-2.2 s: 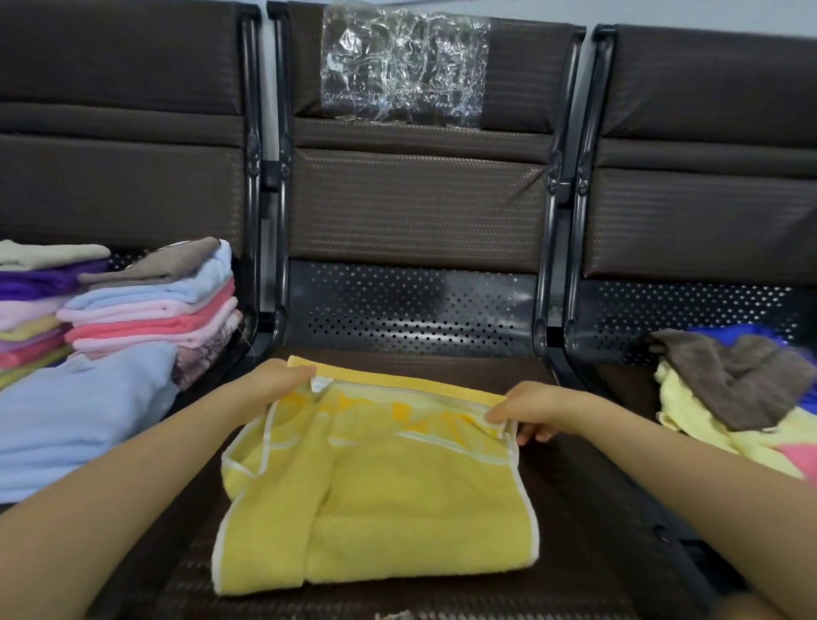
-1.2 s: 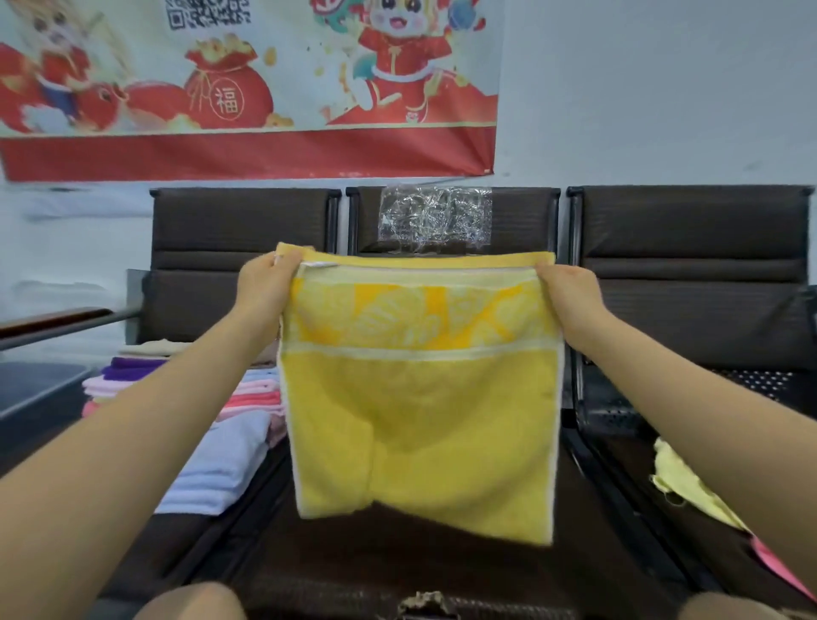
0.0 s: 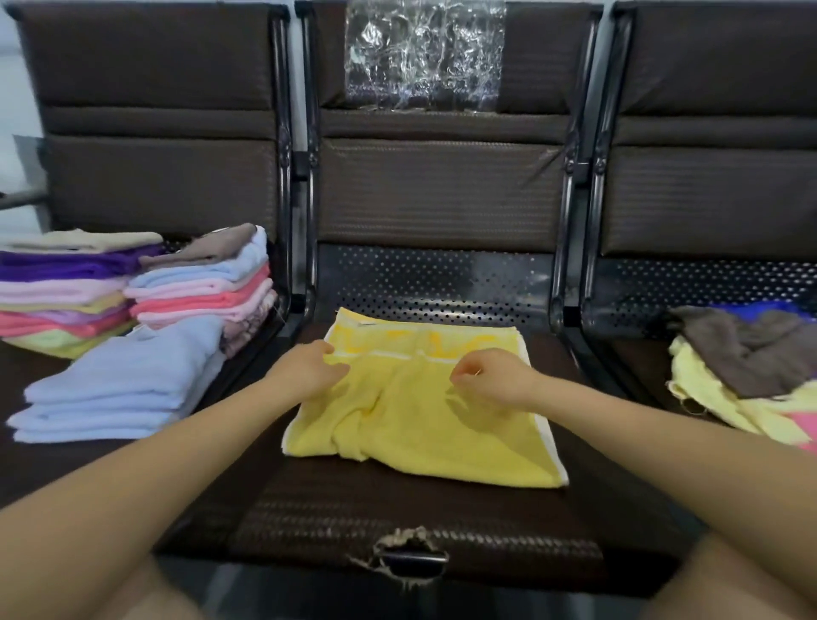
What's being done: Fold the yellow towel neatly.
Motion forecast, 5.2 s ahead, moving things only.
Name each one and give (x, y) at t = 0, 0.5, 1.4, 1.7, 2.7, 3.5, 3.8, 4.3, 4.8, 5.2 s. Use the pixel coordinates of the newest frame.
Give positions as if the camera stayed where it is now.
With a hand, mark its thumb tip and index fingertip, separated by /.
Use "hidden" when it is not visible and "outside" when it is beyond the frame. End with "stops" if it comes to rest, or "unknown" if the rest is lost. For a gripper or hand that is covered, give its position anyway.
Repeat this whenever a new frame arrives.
yellow towel with white trim: (421, 403) (414, 394) (404, 381) (418, 379) (441, 405) (438, 408) (433, 405) (378, 410) (384, 405) (384, 401)
left hand: (348, 365)/(329, 346) (313, 432)/(292, 452) (393, 448)/(383, 412) (360, 395)/(349, 396) (319, 340)/(322, 346) (334, 383)/(321, 360) (325, 392)/(326, 366) (297, 371)/(307, 384) (311, 360)/(317, 378) (365, 357)/(340, 358)
right hand: (454, 377)/(453, 381) (405, 475)/(397, 445) (447, 406)/(463, 427) (490, 421)/(511, 432) (563, 336)/(562, 368) (512, 401)/(551, 389) (534, 366)/(548, 364) (352, 359)/(359, 367) (451, 367)/(457, 378) (425, 368)/(428, 387)

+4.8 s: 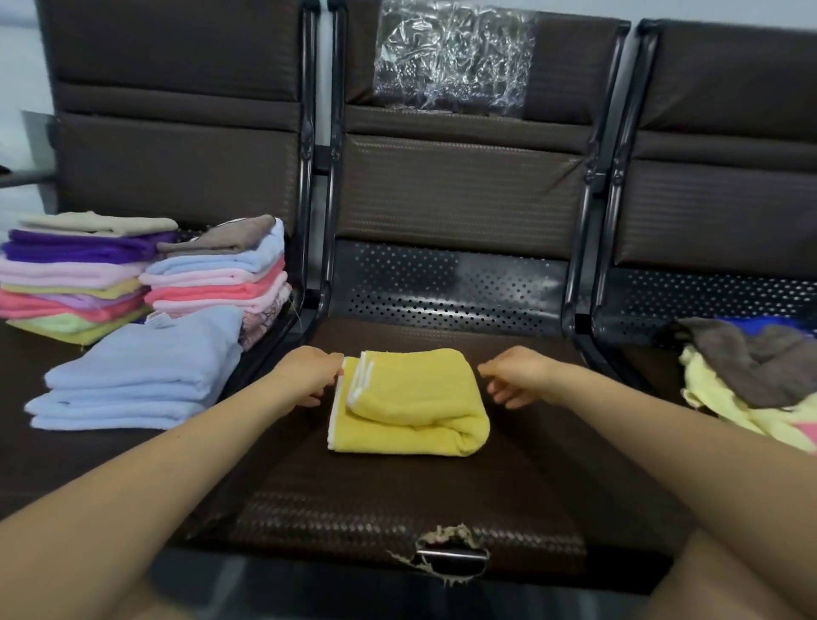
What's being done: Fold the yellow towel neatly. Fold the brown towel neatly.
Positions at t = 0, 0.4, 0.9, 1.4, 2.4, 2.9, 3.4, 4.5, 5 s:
yellow towel with white trim: (408, 403) (410, 399) (392, 405) (237, 302) (136, 347) stops
small brown towel: (756, 360) (756, 360) (756, 360) (756, 360) (756, 360) (756, 360) (758, 353) (472, 310) (448, 249)
left hand: (338, 355)/(342, 374) (394, 354)/(364, 355) (366, 374)/(337, 380) (150, 266)/(153, 273) (426, 311)/(424, 323) (628, 384)/(630, 387) (697, 391)/(699, 398) (439, 311)/(460, 320) (349, 205)/(361, 195)
right hand: (477, 368)/(481, 378) (452, 368)/(452, 386) (404, 383)/(417, 389) (274, 286)/(292, 289) (484, 321)/(476, 339) (737, 354)/(730, 375) (777, 366)/(771, 375) (532, 208)/(524, 214) (541, 235)/(512, 227)

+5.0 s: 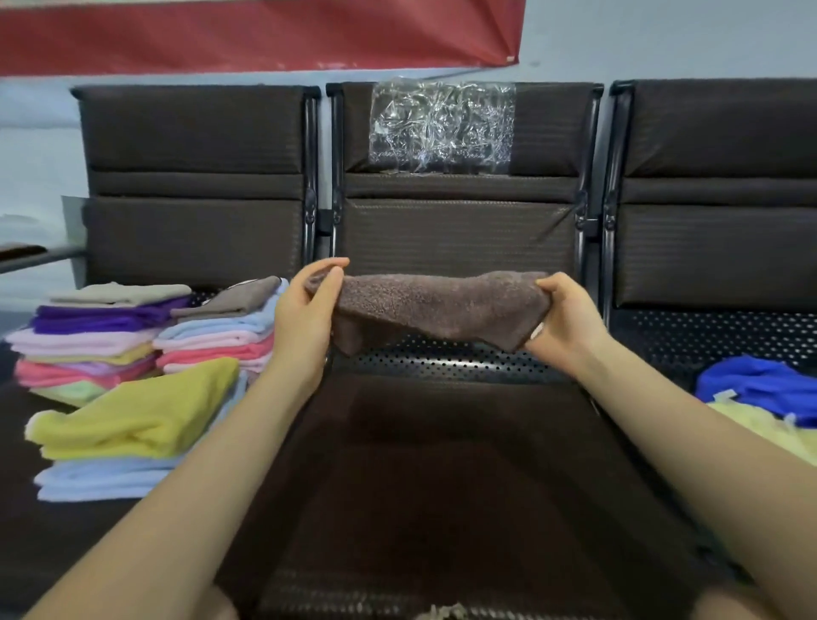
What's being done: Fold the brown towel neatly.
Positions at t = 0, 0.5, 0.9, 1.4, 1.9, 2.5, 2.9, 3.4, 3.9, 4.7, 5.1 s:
small brown towel: (437, 307) (450, 476) (438, 466) (418, 460) (448, 475) (462, 491) (462, 477) (469, 480) (459, 464) (403, 469) (410, 467)
left hand: (337, 274)/(348, 264) (405, 531)/(391, 513) (398, 500)/(407, 502) (359, 474)/(363, 474) (360, 451)/(370, 452) (383, 426)/(380, 427) (381, 421)/(374, 417) (393, 466)/(366, 432) (380, 444)/(376, 424) (355, 425)/(356, 431) (393, 448)/(377, 458)
right hand: (526, 290)/(498, 282) (552, 475)/(559, 463) (456, 547)/(460, 507) (482, 454)/(495, 467) (525, 440)/(517, 459) (533, 450)/(538, 462) (526, 440)/(534, 442) (541, 475)/(570, 474) (527, 398)/(533, 405) (446, 417)/(438, 432) (425, 471)/(446, 476)

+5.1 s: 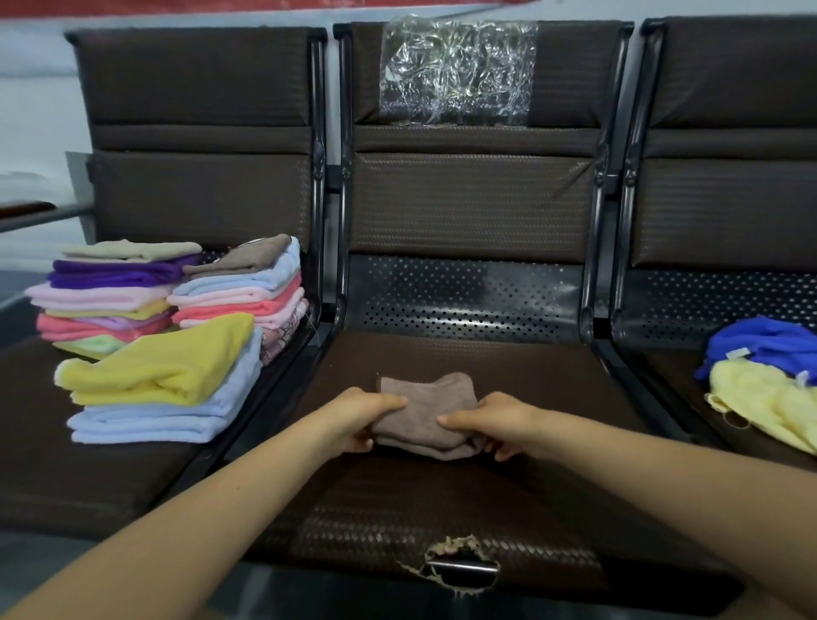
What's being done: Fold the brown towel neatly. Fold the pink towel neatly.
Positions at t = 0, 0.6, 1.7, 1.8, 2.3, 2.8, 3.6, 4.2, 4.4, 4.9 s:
small brown towel: (425, 414) (268, 302) (160, 350) stops
pink towel: hidden hidden outside outside outside outside outside (448, 388) (455, 409) (442, 405)
left hand: (407, 399)/(391, 409) (242, 296)/(242, 262) (505, 360)/(506, 381) (555, 376)/(557, 398) outside outside (617, 150)/(645, 172) (373, 336)/(380, 339) (338, 355)/(345, 360) (351, 377)/(359, 394)
right hand: (438, 420)/(457, 426) (311, 296)/(303, 312) (595, 335)/(585, 339) (632, 347)/(623, 355) outside outside outside/(781, 121) (479, 360)/(506, 369) (505, 420)/(514, 422) (414, 360)/(411, 372)

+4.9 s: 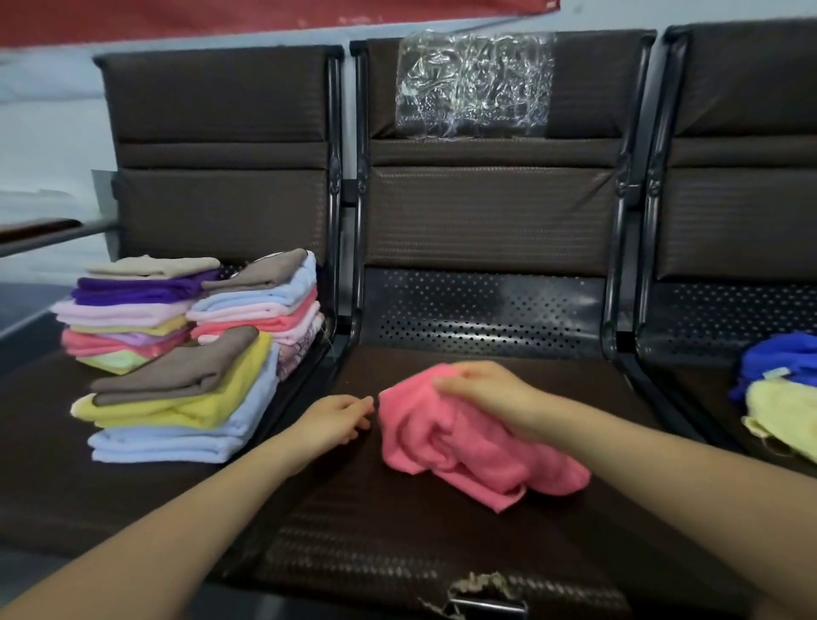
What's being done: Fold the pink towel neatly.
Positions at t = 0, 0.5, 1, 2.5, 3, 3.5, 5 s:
pink towel: (466, 437) (541, 363) (518, 381) (534, 407) (583, 356) (661, 342) (486, 429)
left hand: (368, 396)/(375, 413) (476, 364)/(491, 370) (370, 297)/(386, 301) (423, 329)/(458, 347) (499, 377)/(492, 375) (451, 278)/(451, 275) (415, 343)/(407, 328)
right hand: (433, 381)/(430, 392) (571, 259)/(543, 260) (552, 347)/(528, 332) (499, 308)/(485, 315) (624, 197)/(609, 207) (716, 127)/(680, 140) (513, 335)/(515, 321)

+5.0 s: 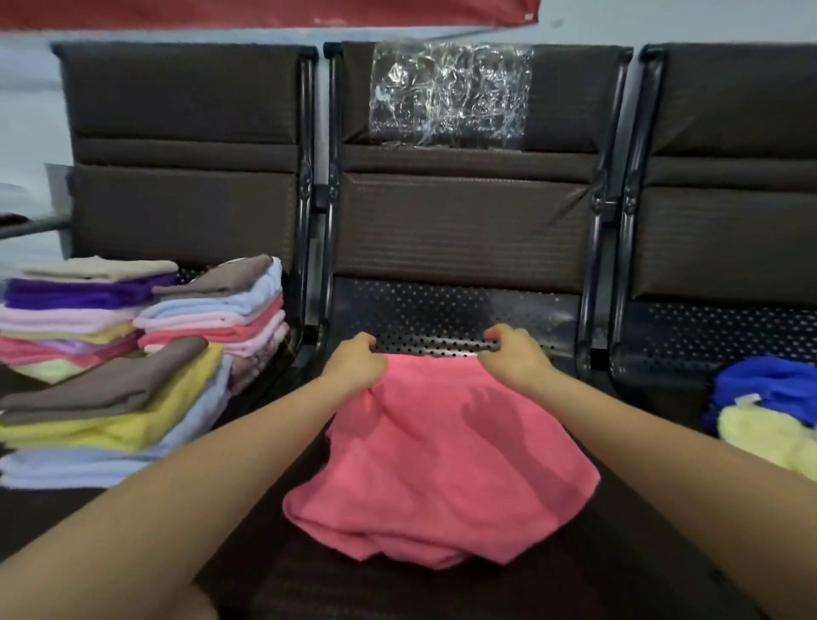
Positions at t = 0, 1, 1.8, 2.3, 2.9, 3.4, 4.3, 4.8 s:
pink towel: (440, 460) (441, 441) (437, 413) (461, 435) (459, 451) (453, 450) (430, 437) (444, 544)
left hand: (378, 359)/(372, 342) (426, 496)/(406, 501) (413, 394)/(421, 410) (357, 331)/(372, 342) (434, 506)/(418, 443) (401, 433)/(386, 470) (388, 412)/(375, 431) (369, 460)/(366, 493)
right hand: (482, 353)/(485, 338) (495, 407)/(514, 439) (470, 477)/(476, 448) (488, 331)/(472, 365) (488, 416)/(481, 432) (526, 446)/(540, 453) (475, 429)/(494, 451) (518, 488)/(533, 516)

